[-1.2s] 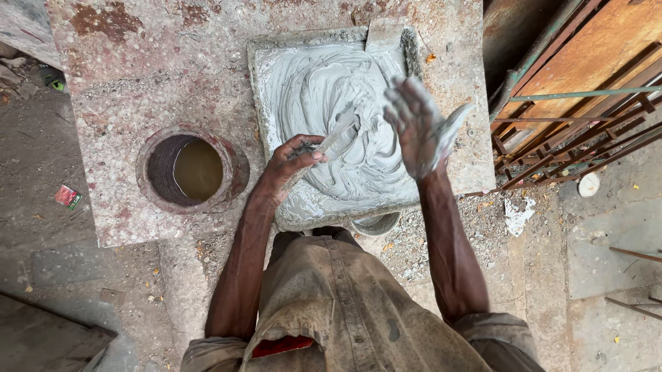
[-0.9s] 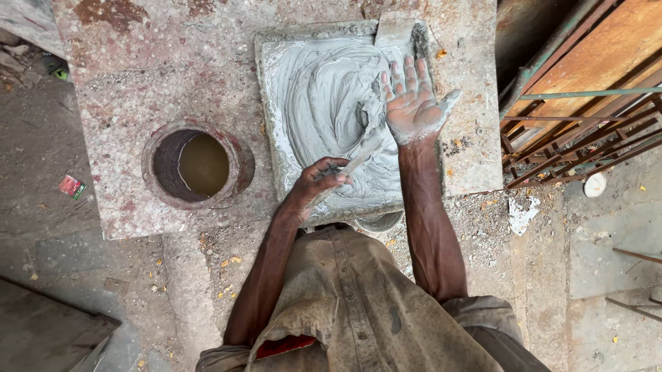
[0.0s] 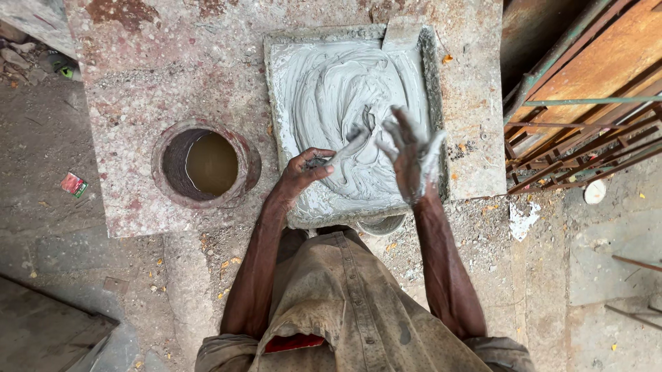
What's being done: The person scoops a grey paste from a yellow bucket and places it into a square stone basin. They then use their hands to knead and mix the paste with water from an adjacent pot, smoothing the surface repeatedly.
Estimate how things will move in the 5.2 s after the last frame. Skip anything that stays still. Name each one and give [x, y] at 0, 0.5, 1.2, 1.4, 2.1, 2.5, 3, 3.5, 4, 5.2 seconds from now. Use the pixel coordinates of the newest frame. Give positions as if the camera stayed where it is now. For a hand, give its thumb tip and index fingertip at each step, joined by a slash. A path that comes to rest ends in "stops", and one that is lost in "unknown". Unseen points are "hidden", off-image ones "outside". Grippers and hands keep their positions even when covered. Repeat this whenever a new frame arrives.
metal putty scraper: [346, 151] [345, 169] [354, 161] [327, 131] [321, 139] [375, 129] [402, 158] [421, 184] [401, 149] [398, 216]
left hand: [332, 173]/[333, 157] [335, 194]/[333, 166] [328, 188]/[337, 163] [306, 165]/[312, 137] [311, 178]/[303, 147] [329, 156]/[355, 135] [350, 184]/[386, 162] [366, 212]/[395, 190] [343, 165]/[377, 155] [339, 205]/[366, 209]
right hand: [443, 137]/[400, 108] [432, 159]/[379, 170] [393, 146]/[379, 137] [418, 111]/[380, 101] [428, 89]/[395, 79] [420, 122]/[379, 119] [468, 147]/[378, 123] [450, 148]/[393, 118] [429, 169]/[405, 128] [422, 163]/[387, 142]

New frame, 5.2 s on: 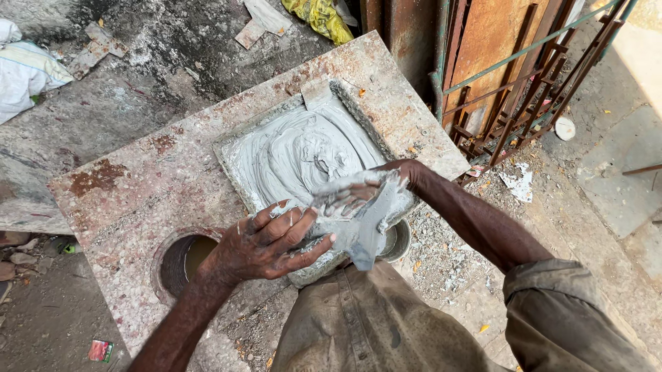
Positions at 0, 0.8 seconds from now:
metal putty scraper: [357, 227] [355, 203]
left hand: [307, 242]/[328, 235] [339, 239]/[333, 207]
right hand: [372, 178]/[343, 175] [359, 147]/[338, 156]

